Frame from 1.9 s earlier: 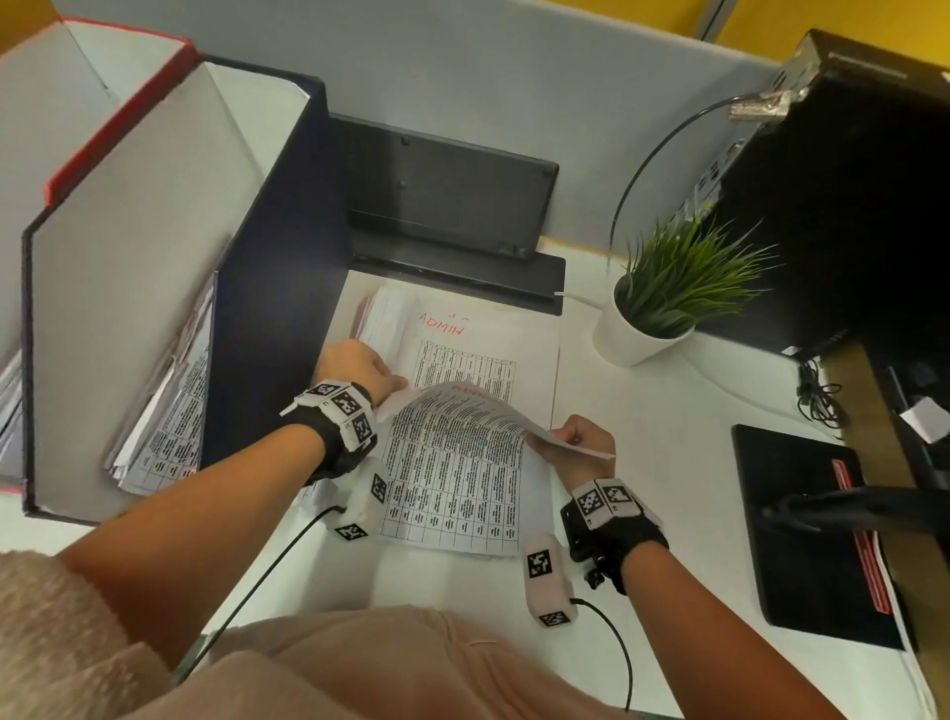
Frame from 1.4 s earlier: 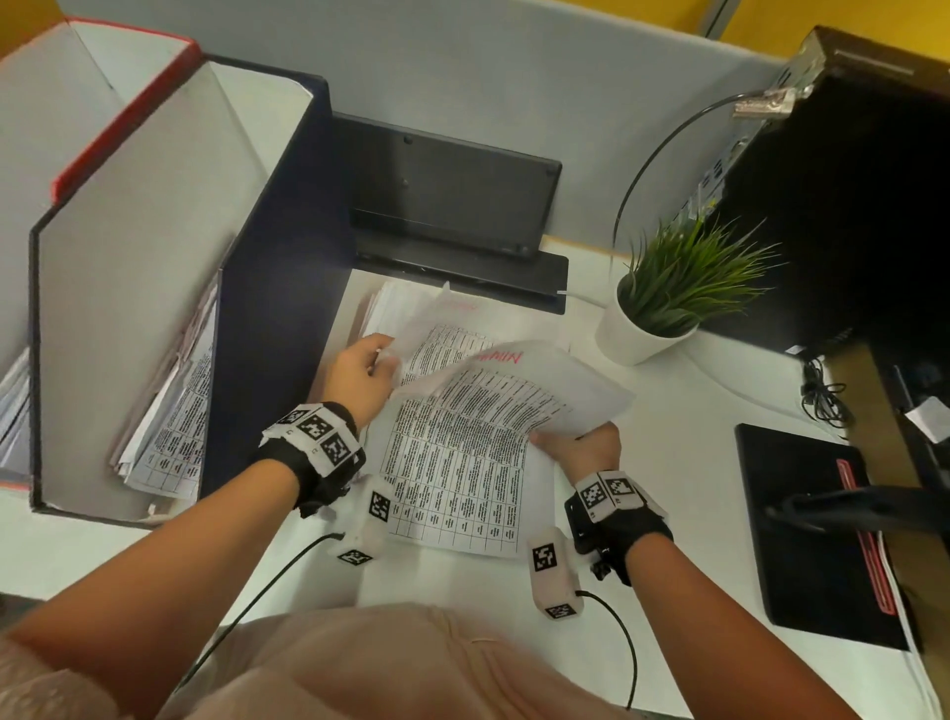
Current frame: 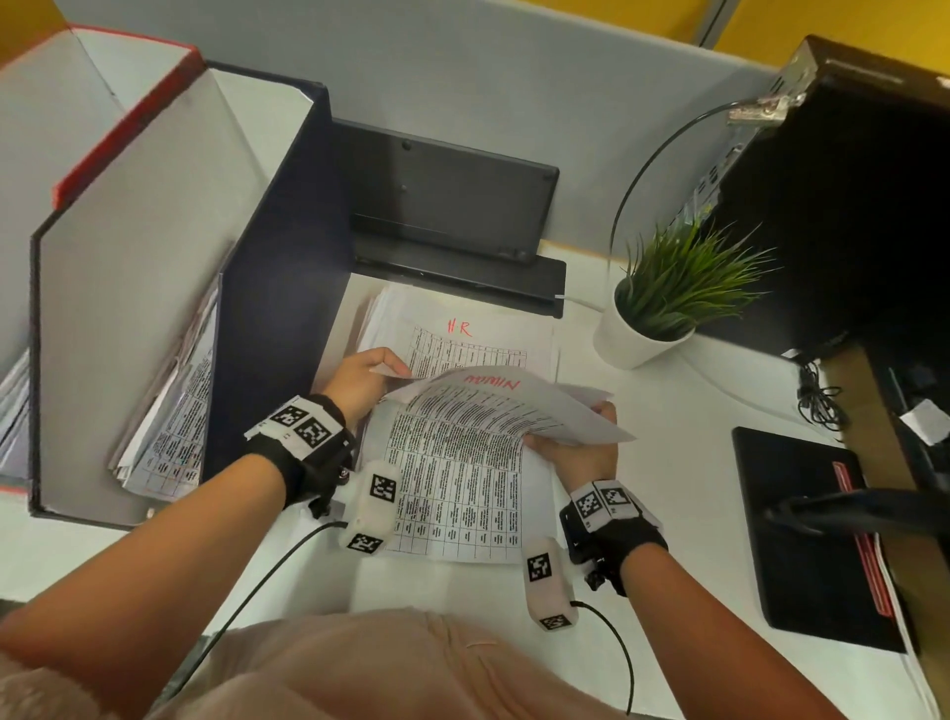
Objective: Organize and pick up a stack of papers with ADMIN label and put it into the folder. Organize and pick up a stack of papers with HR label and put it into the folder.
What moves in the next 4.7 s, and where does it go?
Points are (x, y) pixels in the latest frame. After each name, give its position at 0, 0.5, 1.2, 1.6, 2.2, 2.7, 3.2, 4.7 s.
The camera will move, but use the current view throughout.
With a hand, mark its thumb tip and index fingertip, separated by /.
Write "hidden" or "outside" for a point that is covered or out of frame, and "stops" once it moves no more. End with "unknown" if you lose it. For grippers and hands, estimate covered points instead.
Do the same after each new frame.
stack of papers labelled ADMIN: (472, 442) (480, 393) (491, 336) (479, 316) (174, 153) (179, 284) (213, 352) (178, 420)
left hand: (397, 378)/(406, 379) (427, 319)/(431, 329) (438, 323)/(435, 293) (442, 342)/(428, 319) (94, 139)/(34, 134) (161, 286)/(137, 257) (204, 347)/(189, 328) (389, 379)/(380, 391)
right hand: (525, 441)/(569, 409) (537, 394)/(552, 386) (536, 333)/(565, 305) (519, 351)/(546, 325) (499, 390)/(531, 348) (502, 449)/(539, 399) (505, 454)/(542, 399) (497, 451)/(534, 406)

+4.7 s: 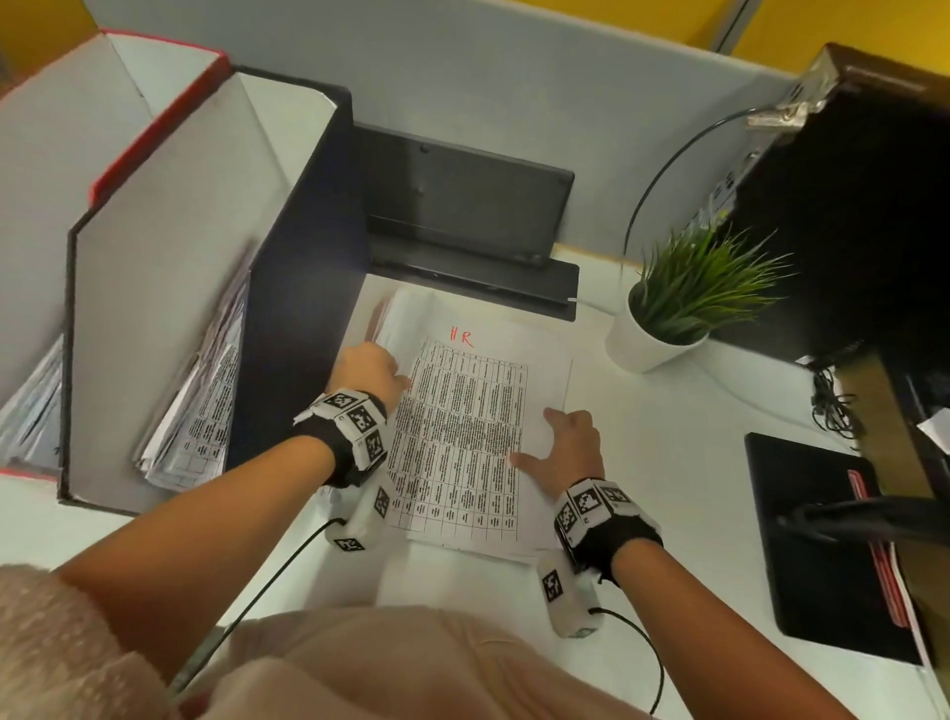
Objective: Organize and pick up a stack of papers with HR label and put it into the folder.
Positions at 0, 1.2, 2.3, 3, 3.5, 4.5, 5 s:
stack of papers labelled HR: (460, 430) (467, 445) (477, 427) (473, 445) stops
left hand: (404, 378)/(395, 390) (381, 368)/(371, 368) (392, 344)/(414, 341) (395, 345)/(388, 370) (406, 362)/(426, 362) (405, 357)/(416, 350) (401, 364)/(422, 363)
right hand: (509, 452)/(547, 408) (549, 455)/(549, 443) (545, 433)/(553, 436) (560, 441)/(557, 439) (542, 432)/(567, 410) (563, 443)/(563, 436) (538, 432)/(557, 422)

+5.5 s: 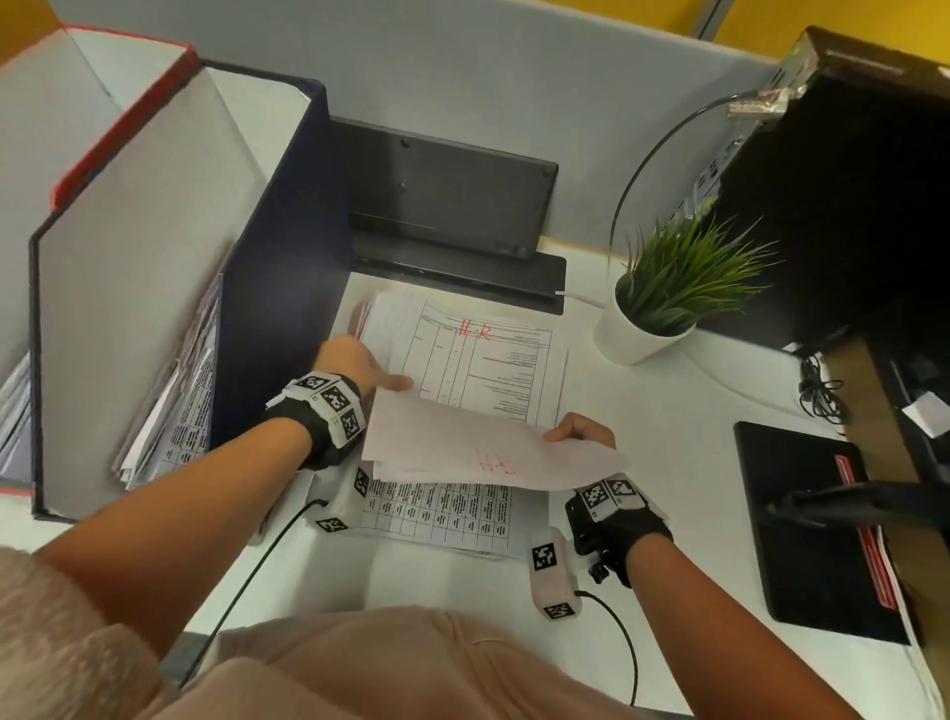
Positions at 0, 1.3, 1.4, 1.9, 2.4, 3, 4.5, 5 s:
stack of papers labelled HR: (472, 457) (468, 449) (468, 440) (490, 339) (482, 319) (256, 201) outside (9, 308)
left hand: (412, 380)/(380, 386) (391, 380)/(403, 386) (397, 362)/(412, 375) (419, 315)/(418, 282) (406, 300)/(407, 281) (270, 215)/(237, 250) outside (43, 356)/(77, 281)
right hand: (556, 444)/(567, 444) (531, 429)/(558, 400) (529, 421)/(546, 418) (560, 326)/(576, 307) (536, 317)/(559, 293) (482, 331)/(505, 294) (504, 457)/(538, 408) (502, 459)/(536, 409)

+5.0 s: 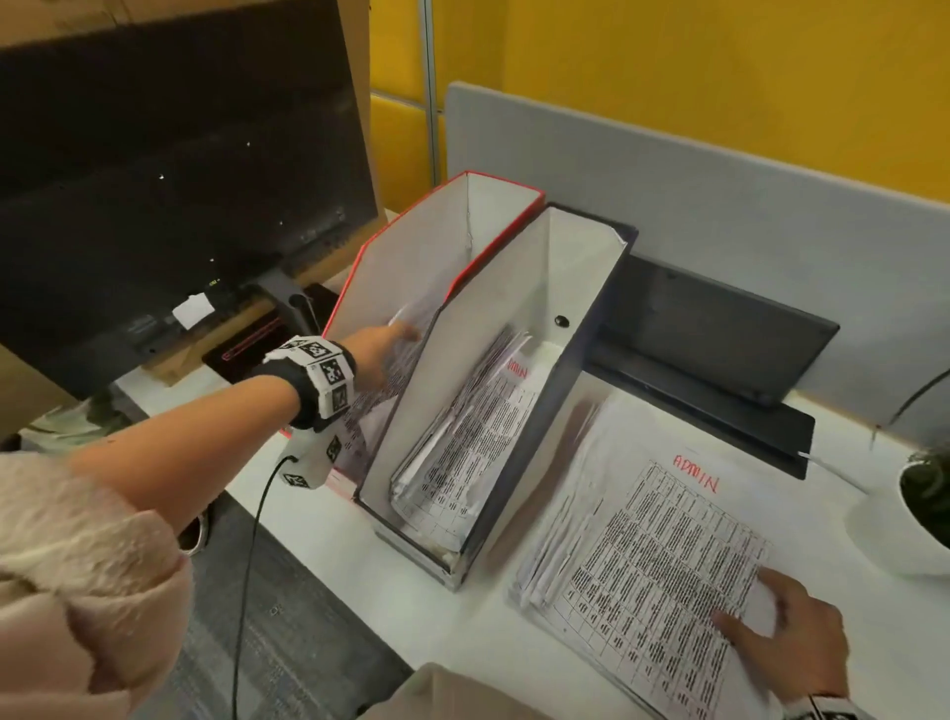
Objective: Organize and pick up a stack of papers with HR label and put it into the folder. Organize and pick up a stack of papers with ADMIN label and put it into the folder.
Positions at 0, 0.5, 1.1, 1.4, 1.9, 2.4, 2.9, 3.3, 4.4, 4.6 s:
stack of papers labelled HR: (398, 349) (364, 424) stops
stack of papers labelled ADMIN: (661, 572) (661, 572) (661, 572) (661, 572) (673, 569) (675, 583) (674, 591) (689, 573) (687, 591) (691, 577)
left hand: (377, 378)/(411, 332) (416, 274)/(448, 253) (618, 471)/(602, 471) (614, 492)/(588, 489) (625, 486)/(651, 479) (607, 464)/(604, 465) (606, 474)/(598, 486) (618, 460)/(642, 464) (612, 457)/(618, 460) (609, 461)/(632, 469)
right hand: (707, 621)/(757, 579) (707, 617)/(755, 576) (709, 617)/(749, 571) (681, 621)/(709, 564) (733, 578)/(783, 554) (776, 624)/(779, 609) (766, 629)/(775, 623) (754, 586)/(791, 578) (789, 624)/(804, 625) (771, 617)/(810, 629)

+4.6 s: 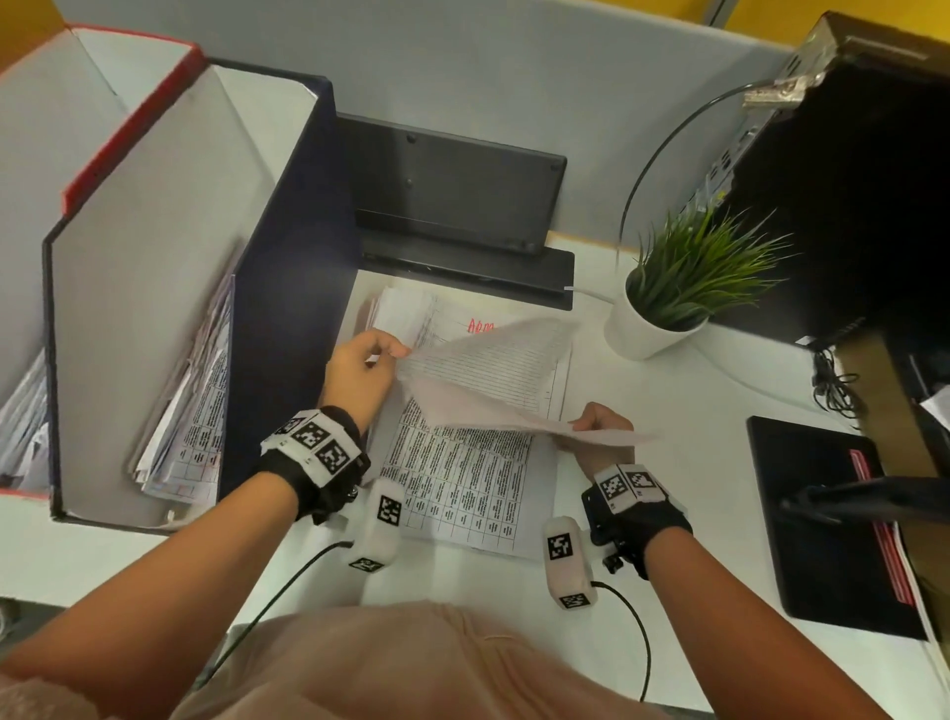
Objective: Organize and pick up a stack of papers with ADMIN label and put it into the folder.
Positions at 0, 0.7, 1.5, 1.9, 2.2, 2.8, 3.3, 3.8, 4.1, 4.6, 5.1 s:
stack of papers labelled ADMIN: (478, 430) (482, 453) (476, 436) (479, 439) (494, 397) (496, 338) (480, 313) (250, 195) (172, 252) (194, 267) (217, 329)
left hand: (387, 354)/(405, 355) (397, 355)/(390, 366) (399, 357)/(421, 346) (393, 365)/(407, 364) (426, 325)/(436, 335) (436, 318)/(432, 293) (427, 332)/(415, 310) (195, 186)/(148, 181) (101, 235)/(31, 178) (197, 289)/(79, 195) (213, 302)/(218, 304)
right hand: (556, 432)/(577, 429) (561, 439)/(560, 435) (539, 419)/(559, 429) (538, 422)/(562, 400) (559, 376)/(569, 361) (545, 322)/(574, 295) (523, 355)/(544, 324) (508, 368)/(530, 339) (510, 428)/(555, 380) (516, 449)/(561, 390) (513, 448)/(554, 389)

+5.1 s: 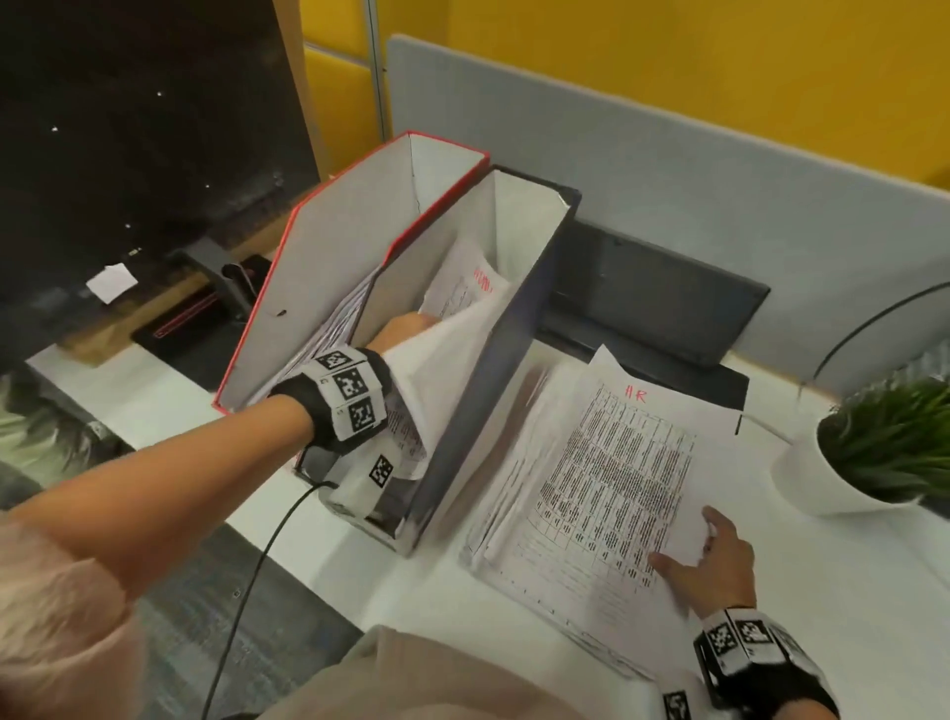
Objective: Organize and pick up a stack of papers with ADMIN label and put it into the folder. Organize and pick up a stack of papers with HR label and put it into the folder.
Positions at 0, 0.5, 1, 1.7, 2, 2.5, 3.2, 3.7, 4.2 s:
stack of papers labelled ADMIN: (445, 364) (427, 401) (416, 412) (399, 427) stops
stack of papers labelled HR: (612, 497) (612, 497) (612, 497) (612, 497) (622, 519) (624, 542) (635, 541) (633, 533) (631, 547)
left hand: (444, 341)/(441, 343) (412, 390)/(453, 360) (586, 296)/(624, 283) (563, 450)/(542, 457) (558, 436)/(584, 438) (566, 436)/(553, 443) (559, 437)/(558, 434) (558, 441)/(576, 452) (573, 453)/(547, 445)
right hand: (648, 558)/(705, 513) (649, 561)/(708, 512) (642, 567)/(713, 515) (627, 593)/(690, 526) (655, 533)/(725, 505) (705, 574)/(712, 569) (719, 573)/(732, 574) (698, 549)/(705, 545) (710, 576)/(717, 573)

